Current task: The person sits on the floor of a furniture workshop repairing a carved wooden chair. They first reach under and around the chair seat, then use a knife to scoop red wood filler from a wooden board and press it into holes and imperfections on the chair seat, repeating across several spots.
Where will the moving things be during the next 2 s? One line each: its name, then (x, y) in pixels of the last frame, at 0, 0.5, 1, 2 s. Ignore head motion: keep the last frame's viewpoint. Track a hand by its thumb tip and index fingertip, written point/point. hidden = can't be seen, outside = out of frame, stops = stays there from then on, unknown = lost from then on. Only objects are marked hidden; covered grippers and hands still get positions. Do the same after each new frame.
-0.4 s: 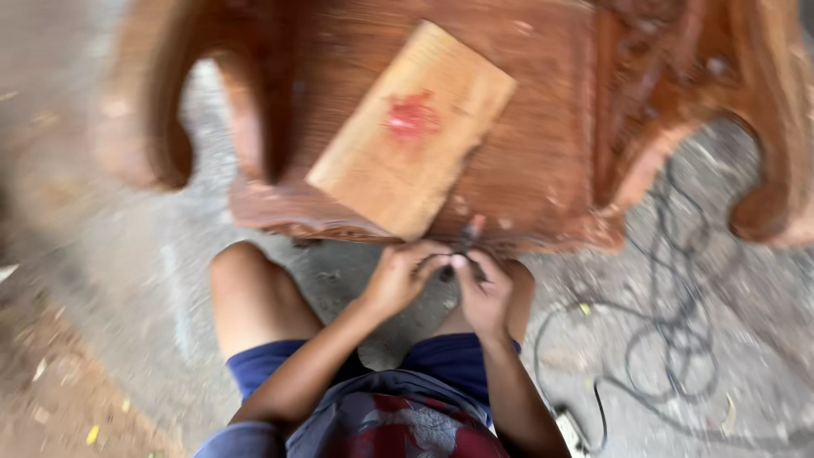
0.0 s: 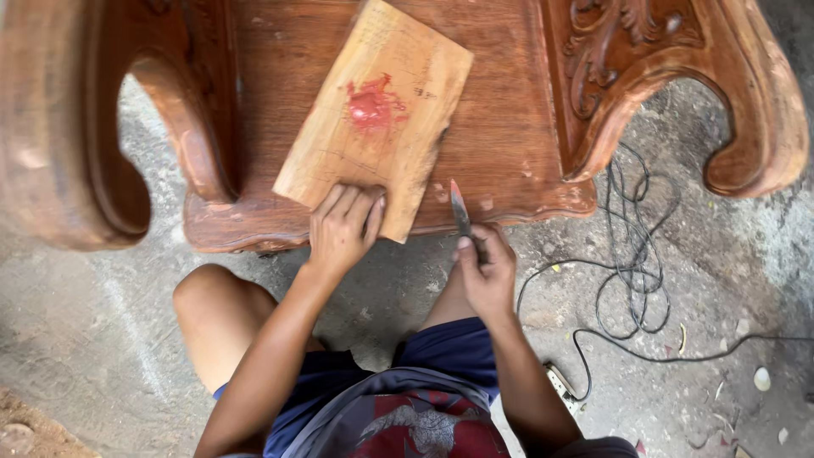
small knife with red filler on its tip: (463, 223) (404, 167) (388, 135) hidden
left hand: (382, 200)/(378, 198) (380, 216)/(373, 209) (379, 215)/(373, 208) (375, 221)/(375, 206)
right hand: (462, 241)/(463, 231) (422, 178)/(413, 162) (413, 155)/(396, 135) (564, 138)/(562, 124)

